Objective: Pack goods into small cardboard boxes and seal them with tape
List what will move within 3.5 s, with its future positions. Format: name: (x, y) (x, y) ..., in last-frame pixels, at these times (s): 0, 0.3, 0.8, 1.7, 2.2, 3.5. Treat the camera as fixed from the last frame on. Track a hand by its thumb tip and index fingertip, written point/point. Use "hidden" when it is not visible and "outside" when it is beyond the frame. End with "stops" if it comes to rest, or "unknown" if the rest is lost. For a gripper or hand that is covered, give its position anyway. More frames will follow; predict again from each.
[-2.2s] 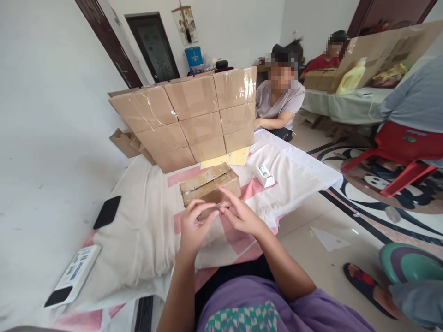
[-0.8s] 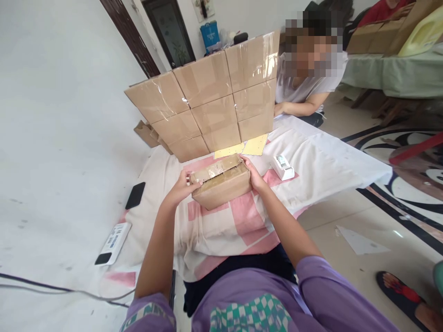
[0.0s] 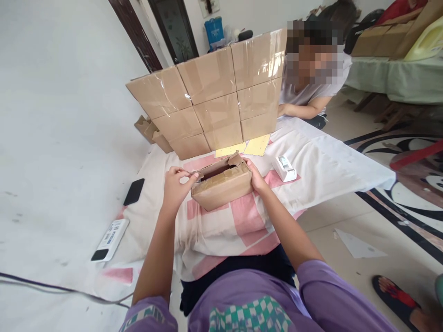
small brown cardboard box with old tape: (221, 184) (220, 183) (216, 183) (216, 184) (214, 182) (211, 179)
left hand: (196, 175)/(193, 179) (196, 180)/(198, 181) (191, 178)/(191, 179) (195, 180)/(196, 181) (194, 175)/(194, 178) (189, 168)/(185, 171)
right hand: (248, 161)/(239, 158) (249, 160)/(240, 155) (209, 167)/(203, 166) (225, 171)/(208, 166) (221, 167)/(207, 169) (225, 169)/(220, 158)

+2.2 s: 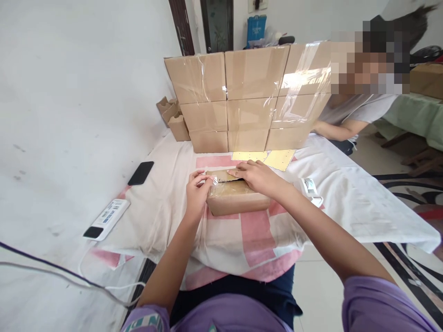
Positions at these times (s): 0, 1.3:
left hand: (214, 177)/(213, 179) (207, 167)/(203, 169)
right hand: (245, 175)/(228, 172) (252, 180)/(246, 165)

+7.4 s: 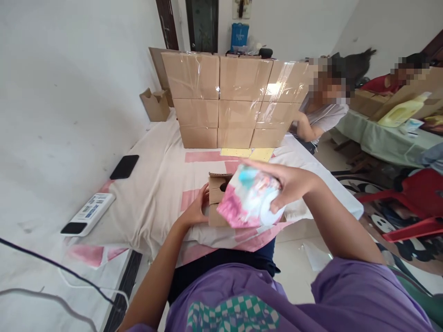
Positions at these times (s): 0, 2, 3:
small brown cardboard box with printed flaps: (225, 203) (247, 200) (245, 196)
pink and white pack of wipes: (251, 196) (248, 192) (241, 194)
right hand: (267, 211)/(236, 159) (241, 194)/(224, 180) (263, 175)/(254, 172)

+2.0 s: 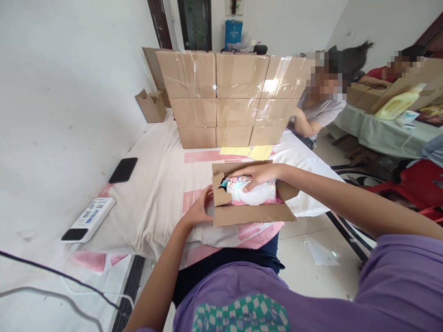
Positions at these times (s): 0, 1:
right hand: (244, 192)/(226, 179) (266, 173)/(257, 170)

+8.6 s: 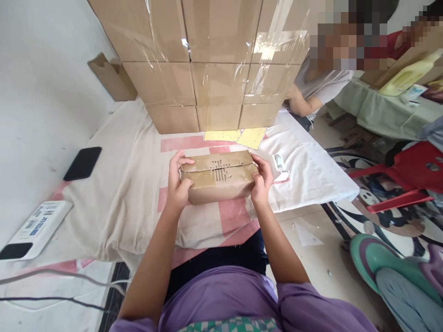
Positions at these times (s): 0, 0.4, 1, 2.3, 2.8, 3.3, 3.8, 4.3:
small brown cardboard box with printed flaps: (219, 178) (220, 177) (220, 178) (208, 159) stops
left hand: (190, 181)/(186, 152) (189, 179)/(204, 172) (191, 176)/(198, 175) (195, 173)/(182, 161) unknown
right hand: (254, 172)/(253, 157) (255, 173)/(248, 163) (255, 174)/(249, 163) (288, 160)/(285, 171) (288, 162)/(285, 171) (287, 164)/(283, 170) (289, 160)/(283, 170) (282, 157)/(286, 168)

